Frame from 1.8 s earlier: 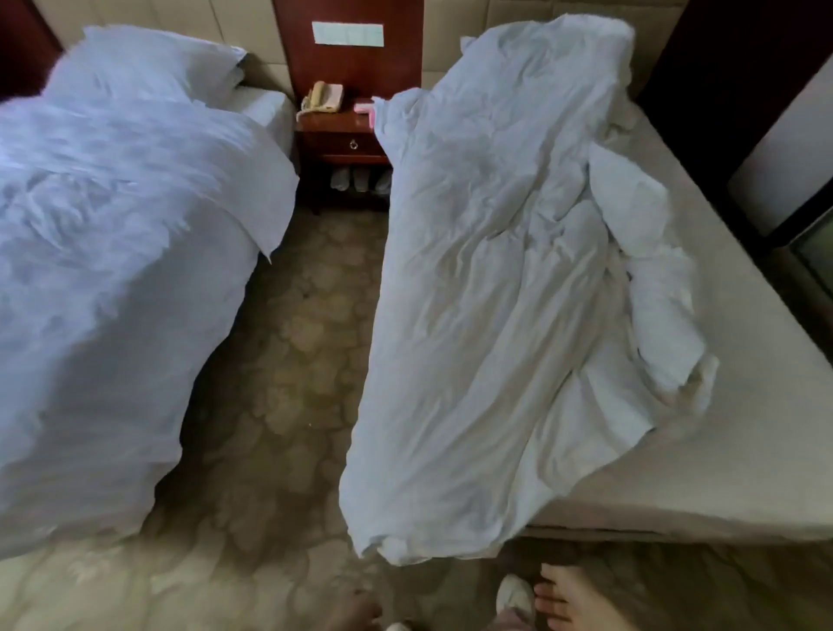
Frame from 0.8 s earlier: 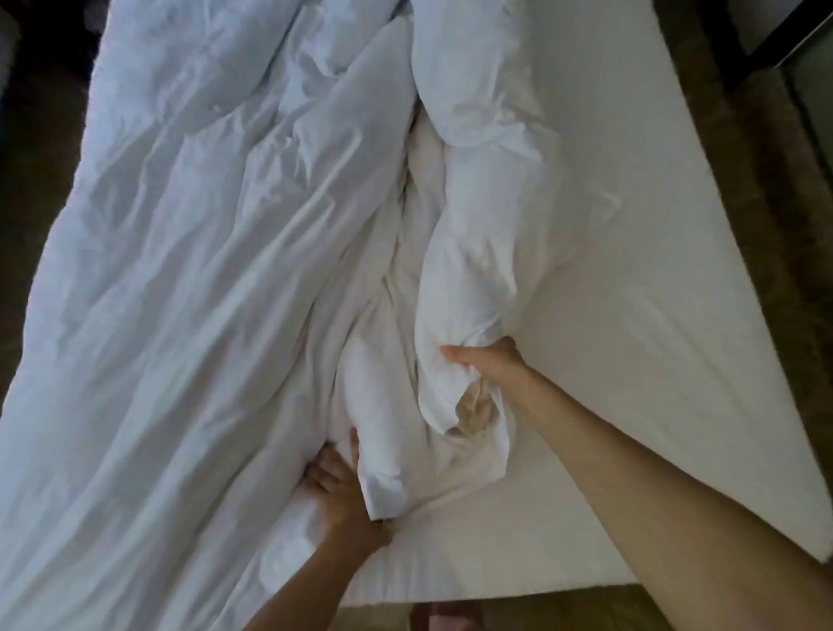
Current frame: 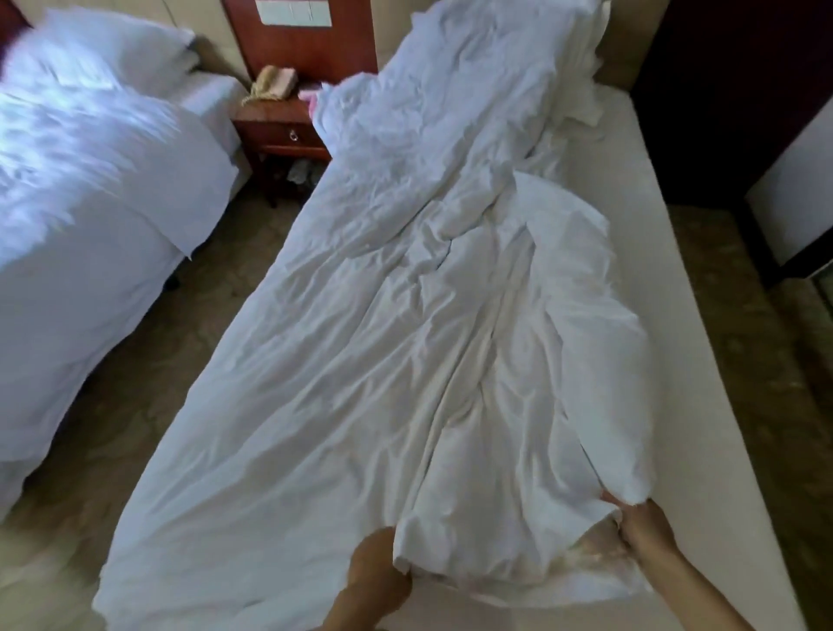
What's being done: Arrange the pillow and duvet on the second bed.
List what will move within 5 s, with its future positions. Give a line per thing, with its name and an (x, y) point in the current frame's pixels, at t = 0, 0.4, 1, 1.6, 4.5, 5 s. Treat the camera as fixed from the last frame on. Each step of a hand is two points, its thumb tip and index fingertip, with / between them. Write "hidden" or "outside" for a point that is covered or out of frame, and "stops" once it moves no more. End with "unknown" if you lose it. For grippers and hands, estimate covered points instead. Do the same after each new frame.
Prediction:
white duvet: hidden hidden (572, 471) (672, 421) (373, 288) (373, 288)

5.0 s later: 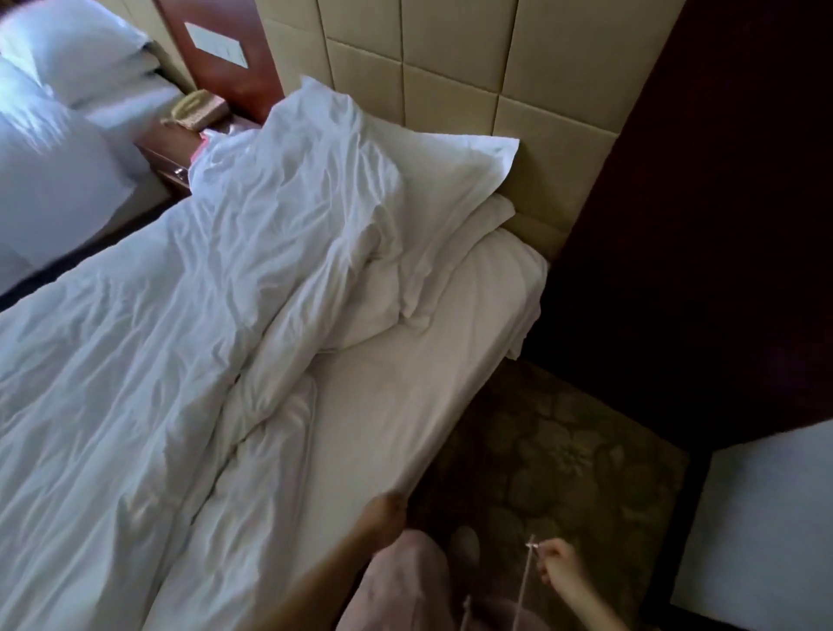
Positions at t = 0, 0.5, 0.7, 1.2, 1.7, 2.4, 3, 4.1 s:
white duvet: (176, 358) (176, 358) (176, 358) (196, 305) (287, 268) (354, 304) (407, 310) (374, 353)

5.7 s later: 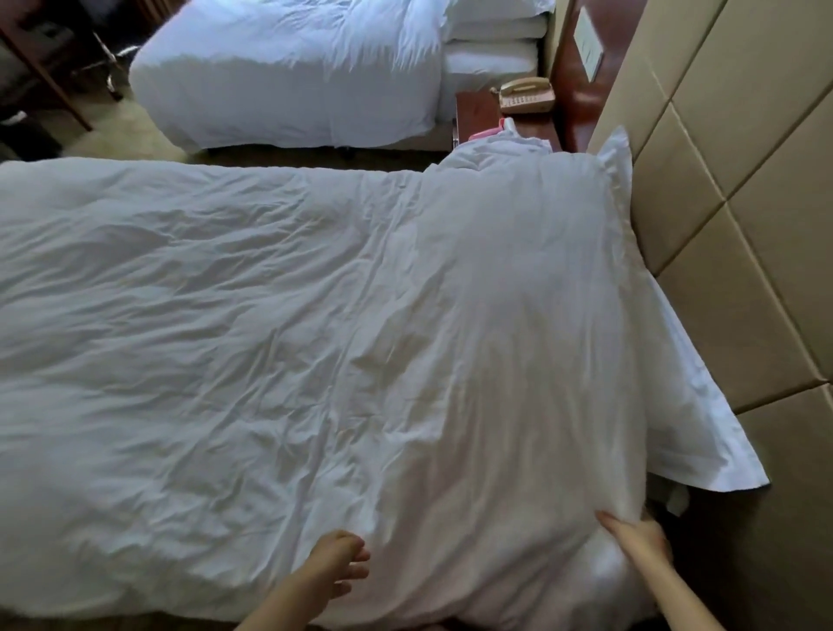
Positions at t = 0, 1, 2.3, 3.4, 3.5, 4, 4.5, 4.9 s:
white duvet: (299, 371) outside (140, 395) (188, 435) (194, 426) (173, 441) (182, 413) (192, 418)
left hand: (357, 547)/(363, 550) (69, 575)/(67, 577) (91, 618)/(84, 622) (115, 533)/(127, 541) (134, 530)/(142, 534) (125, 548)/(131, 559) (118, 563)/(116, 574) (174, 481)/(172, 487)
right hand: (594, 518)/(622, 521) (36, 519)/(84, 453) outside (321, 555)/(340, 563) (294, 567)/(319, 574) (281, 624)/(287, 603) (391, 622)/(396, 622) (382, 483)/(400, 488)

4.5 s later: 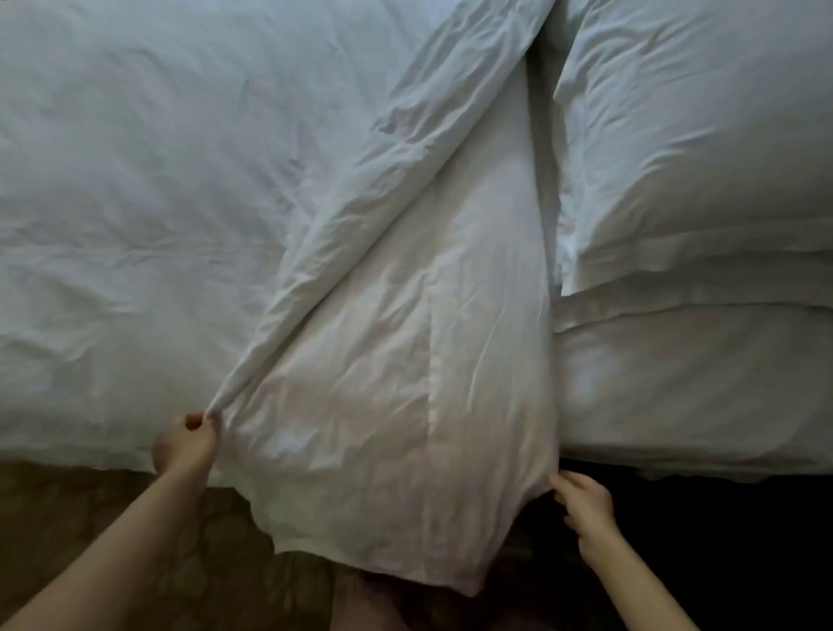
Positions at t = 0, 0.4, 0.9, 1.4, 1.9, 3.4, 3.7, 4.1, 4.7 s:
white duvet: (247, 247) (253, 255) (268, 198) (335, 131) (322, 148) (11, 224) (35, 211) outside outside
left hand: (208, 407)/(206, 422) (254, 323)/(251, 334) (307, 252)/(288, 227) (283, 113)/(277, 139) (292, 157)/(289, 184) outside outside outside outside
right hand: (547, 467)/(548, 470) (516, 315)/(533, 326) (498, 265)/(529, 255) (556, 131)/(560, 146) (550, 161)/(559, 179) outside (48, 310)/(106, 303) (5, 224)/(47, 217) outside

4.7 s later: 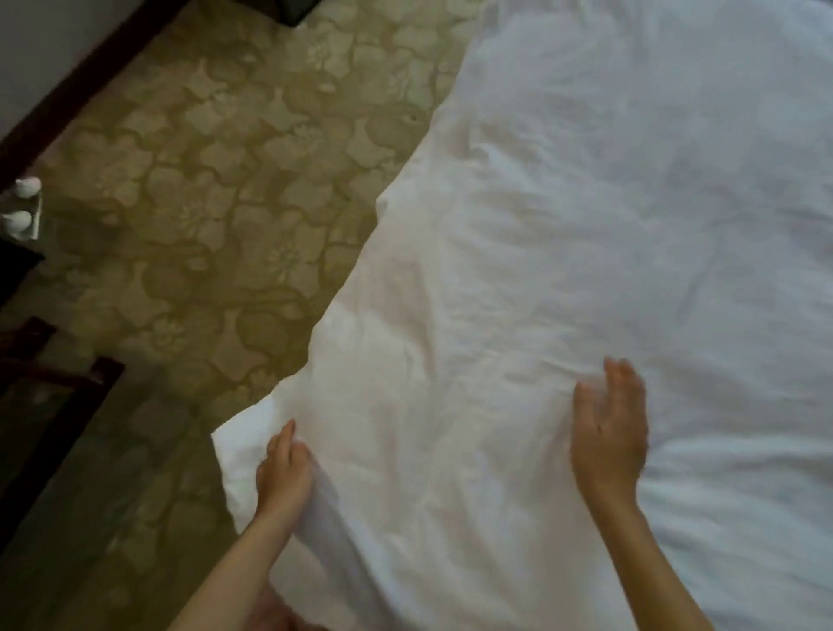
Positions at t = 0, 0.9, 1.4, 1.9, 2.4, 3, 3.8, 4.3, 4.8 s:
white duvet: (612, 299) (517, 190) (652, 40) outside (684, 7) (753, 5) outside outside outside
left hand: (296, 436)/(291, 422) (254, 271)/(265, 275) (419, 67)/(429, 73) outside outside/(505, 15) outside (793, 7)/(790, 22) outside outside
right hand: (587, 384)/(606, 362) (332, 259)/(349, 228) (424, 81)/(439, 88) outside outside outside (775, 48)/(779, 82) outside outside

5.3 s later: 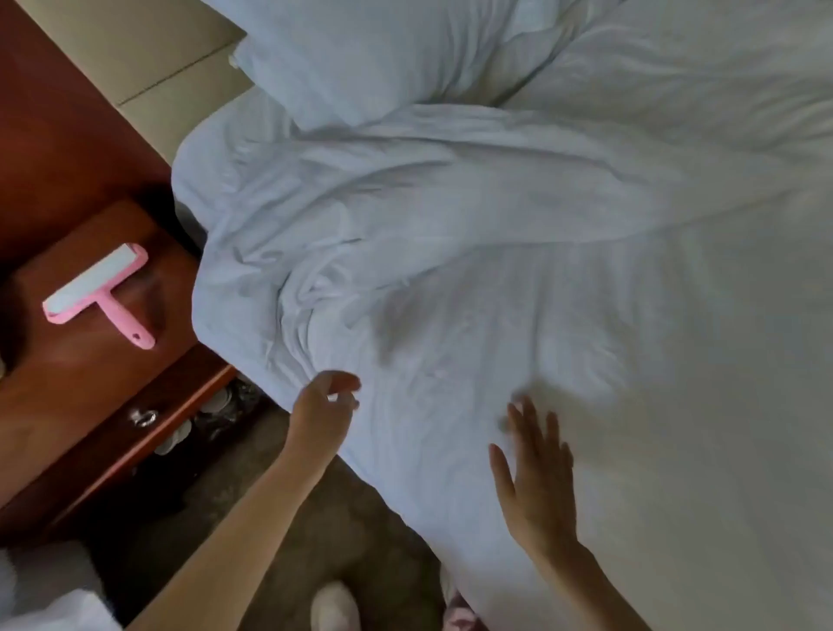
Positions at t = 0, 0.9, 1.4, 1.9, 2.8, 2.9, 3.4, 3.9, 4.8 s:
white duvet: (599, 325) (517, 260) (669, 375) outside (682, 447) (663, 437) (596, 387) (573, 355) outside
left hand: (340, 391)/(360, 381) (302, 250)/(282, 233) (377, 460)/(382, 412) outside (357, 361)/(320, 319) (352, 353)/(323, 329) (258, 326)/(267, 329) (271, 347)/(261, 344) (690, 462)/(682, 417)
right hand: (496, 436)/(505, 411) (416, 371)/(442, 330) (480, 412)/(489, 392) outside/(583, 627) (564, 604)/(567, 606) (565, 582)/(565, 605) (541, 579)/(538, 599) (546, 556)/(561, 585) (766, 510)/(785, 476)

